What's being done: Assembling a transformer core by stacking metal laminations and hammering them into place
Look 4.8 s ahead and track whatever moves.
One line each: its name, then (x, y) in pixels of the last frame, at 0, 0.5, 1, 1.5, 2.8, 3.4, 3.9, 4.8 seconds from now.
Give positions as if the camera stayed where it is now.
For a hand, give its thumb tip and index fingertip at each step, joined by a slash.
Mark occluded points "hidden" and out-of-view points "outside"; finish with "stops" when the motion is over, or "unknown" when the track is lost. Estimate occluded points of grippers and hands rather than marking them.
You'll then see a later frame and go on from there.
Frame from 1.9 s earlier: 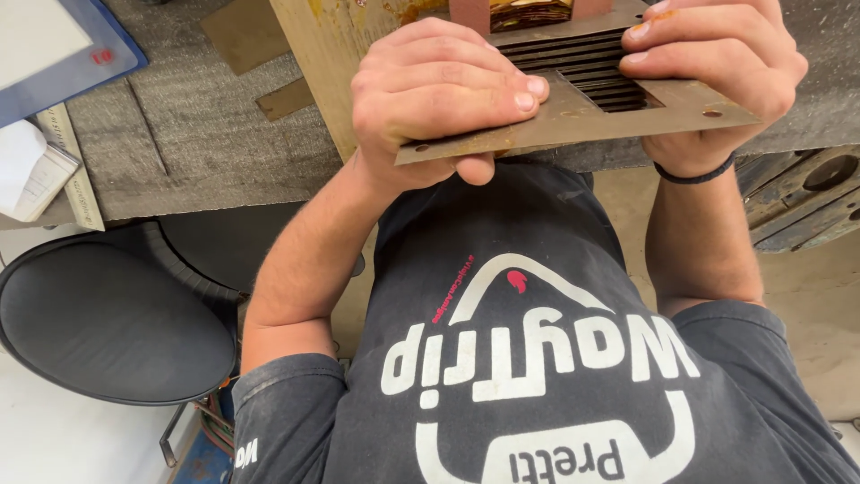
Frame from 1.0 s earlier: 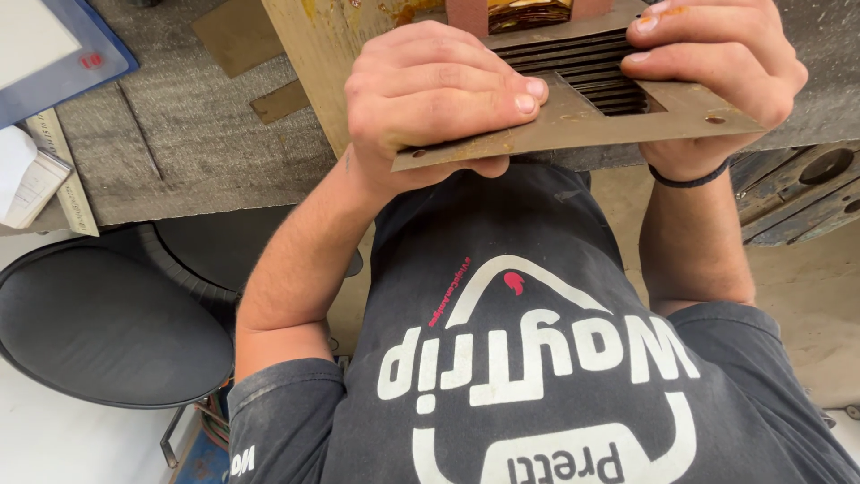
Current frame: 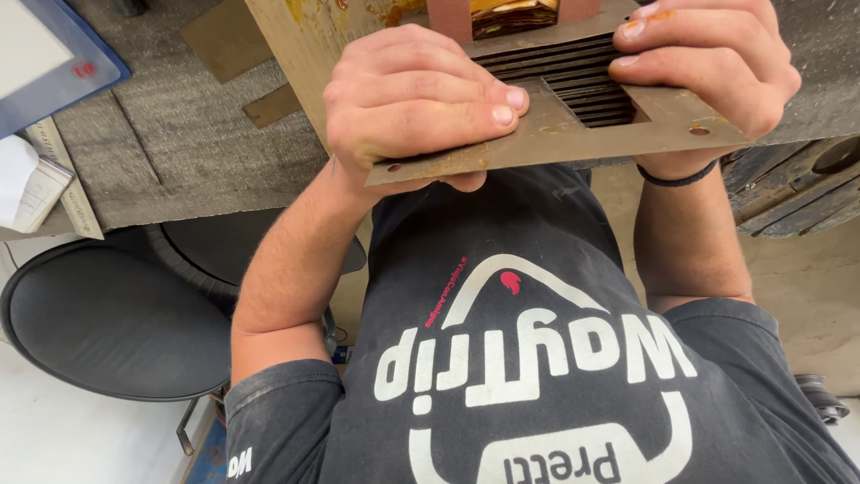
E-shaped steel lamination: (556, 134) (554, 136) (553, 134) (591, 137) (665, 125) (664, 126) (665, 126) (644, 148)
left hand: (474, 181)/(510, 122) (479, 180)/(511, 120) (474, 175)/(510, 118) (560, 154)/(563, 122) (556, 101)/(568, 144) (554, 101)/(568, 144) (552, 104)/(563, 145) (521, 129)/(541, 170)
right hand: (670, 53)/(617, 65) (672, 58)/(617, 67) (678, 51)/(613, 67) (662, 67)/(616, 66) (655, 85)/(624, 63) (678, 89)/(626, 62) (674, 83)/(626, 63) (746, 6)/(751, 9)

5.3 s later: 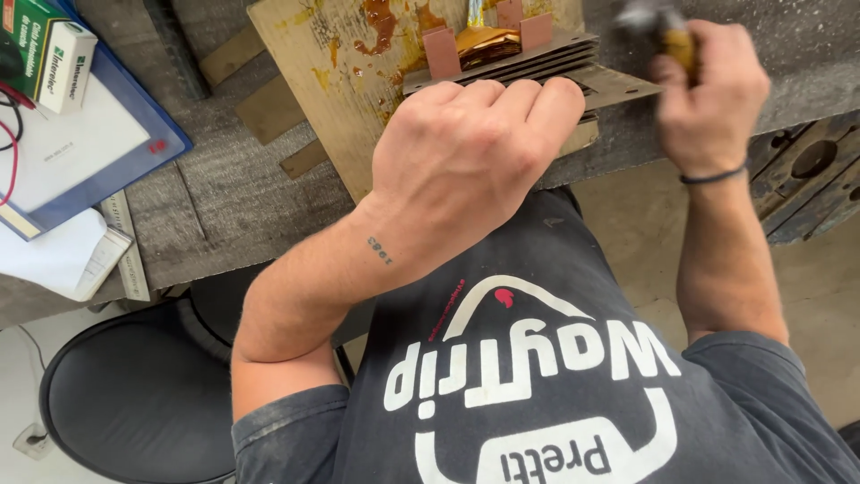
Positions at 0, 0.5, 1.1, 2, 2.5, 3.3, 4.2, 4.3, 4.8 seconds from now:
E-shaped steel lamination: (605, 87) (605, 89) (610, 85) (594, 92) stops
ball-peen hammer with yellow handle: (675, 48) (793, 183) (817, 144) (665, 39) (666, 13) hidden hidden hidden hidden
left hand: (524, 97)/(530, 131) (517, 98)/(530, 135) (515, 100)/(532, 130) (510, 92)/(517, 130) (503, 70)/(514, 113) (499, 82)/(508, 122) (509, 83)/(515, 121) (510, 81)/(513, 123) (504, 79)/(513, 115)
right hand: (670, 55)/(683, 38) (796, 183)/(767, 105) (716, 100)/(715, 119) (652, 65)/(678, 32) (659, 57)/(654, 36) (600, 61)/(584, 65) (614, 67)/(583, 65) (600, 58)/(583, 63) (606, 60)/(586, 64)

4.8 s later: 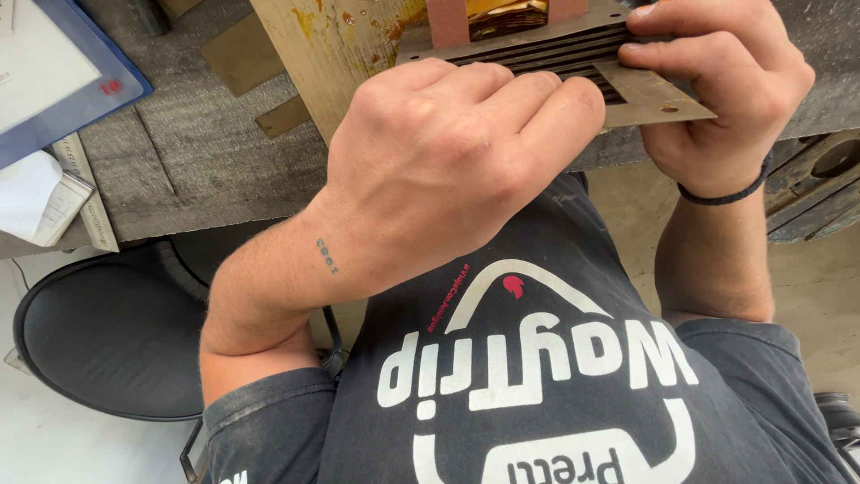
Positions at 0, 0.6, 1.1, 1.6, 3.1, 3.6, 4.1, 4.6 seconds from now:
E-shaped steel lamination: (632, 105) (634, 104) (634, 103) (636, 103) (668, 105) (664, 113) (674, 98) (529, 130)
ball-peen hammer with yellow handle: hidden hidden hidden hidden (703, 35) (731, 87) (761, 145) (797, 213)
left hand: (528, 83)/(534, 131) (529, 76)/(536, 130) (510, 78)/(528, 132) (526, 77)/(534, 131) (527, 111)/(574, 125) (552, 106)/(562, 129) (532, 105)/(565, 121) (452, 149)/(451, 129)
right hand: (655, 53)/(630, 55) (652, 52)/(632, 56) (653, 55)/(630, 58) (657, 55)/(632, 57) (684, 47)/(754, 4) (799, 91)/(789, 63) unknown

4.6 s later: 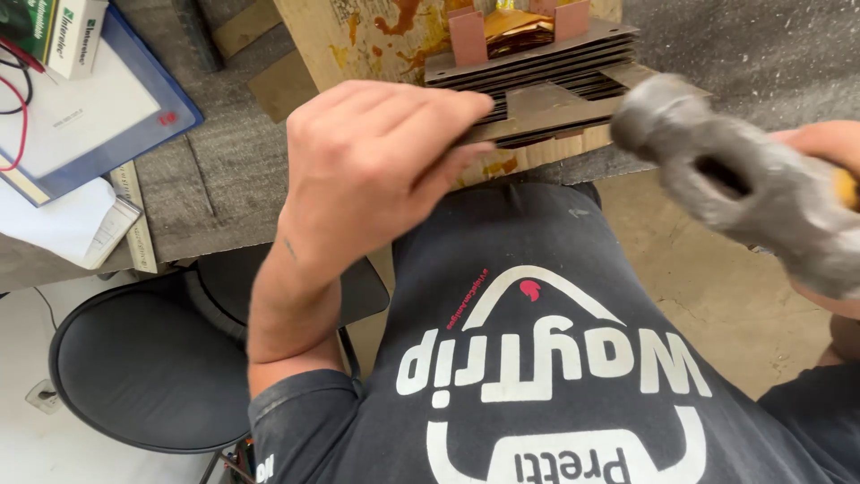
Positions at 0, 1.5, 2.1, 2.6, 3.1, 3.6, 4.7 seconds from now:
E-shaped steel lamination: (558, 110) (509, 115) (535, 111) (525, 108) (530, 108) (510, 107) (525, 109)
ball-peen hammer with yellow handle: (806, 195) (721, 121) (764, 165) (755, 153) (777, 153) (727, 111) (767, 127)
left hand: (492, 130)/(489, 115) (460, 135)/(458, 121) (459, 134)/(458, 119) (457, 125)/(455, 112) (447, 124)/(447, 121) stops
right hand: (705, 193)/(690, 157) (726, 154)/(719, 140) (745, 198)/(691, 160) (703, 159)/(714, 160) (735, 154)/(715, 147) (674, 147)/(658, 119) (674, 86)/(685, 108)

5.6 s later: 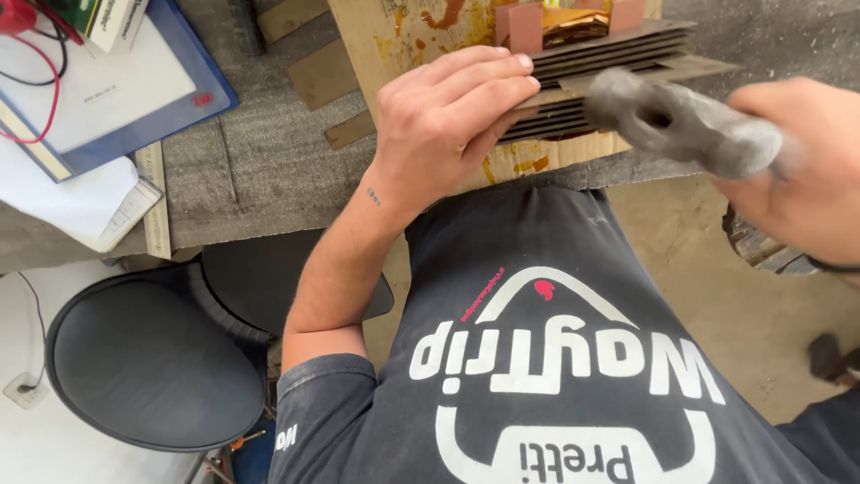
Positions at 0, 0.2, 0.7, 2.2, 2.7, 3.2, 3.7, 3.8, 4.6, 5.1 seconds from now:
E-shaped steel lamination: (578, 87) (607, 82) (572, 86) (572, 97) stops
ball-peen hammer with yellow handle: (739, 137) (820, 194) (715, 136) (771, 104) (815, 162) (712, 129) (728, 145) (725, 163) (667, 129) (772, 175)
left hand: (524, 95)/(533, 91) (529, 92)/(538, 88) (525, 91)/(536, 87) (491, 102)/(514, 60) (479, 104)/(495, 67) (485, 105)/(500, 67) (484, 103)/(484, 69) (479, 101)/(474, 67) (460, 91)/(462, 53) (443, 85)/(448, 41)
right hand: (715, 171)/(744, 193) (742, 200)/(743, 167) (692, 157)/(741, 159) (680, 87)/(644, 83) (733, 155)/(712, 140) (751, 215)/(756, 208) (705, 184)/(744, 133) (699, 211)/(735, 140) (650, 164)/(721, 129) (728, 195)/(808, 138)

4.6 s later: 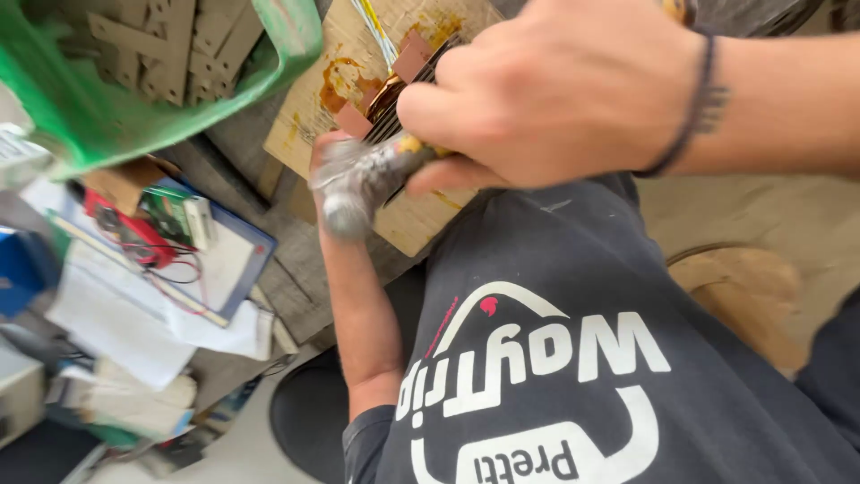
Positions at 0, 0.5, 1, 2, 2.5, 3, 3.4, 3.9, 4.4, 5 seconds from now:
ball-peen hammer with yellow handle: (410, 148) (378, 192) (404, 103) (541, 72) (547, 72) (527, 65) (550, 90) (643, 100) (359, 308) (349, 268)
left hand: (344, 169)/(345, 135) (354, 161)/(349, 125) (328, 190)/(324, 150) (323, 199)/(328, 156) (322, 202)/(331, 157) (320, 211)/(326, 166) (326, 205)/(342, 154) (325, 220)/(340, 160) (412, 178)/(336, 143) (380, 204)/(340, 151)
right hand: (416, 180)/(473, 111) (354, 225)/(437, 125) (393, 150)/(478, 67) (548, 63)/(524, 68) (545, 43)/(532, 76) (522, 64)/(519, 90) (538, 56)/(547, 81) (632, 79)/(620, 86) (350, 322)/(354, 298) (354, 285)/(359, 277)

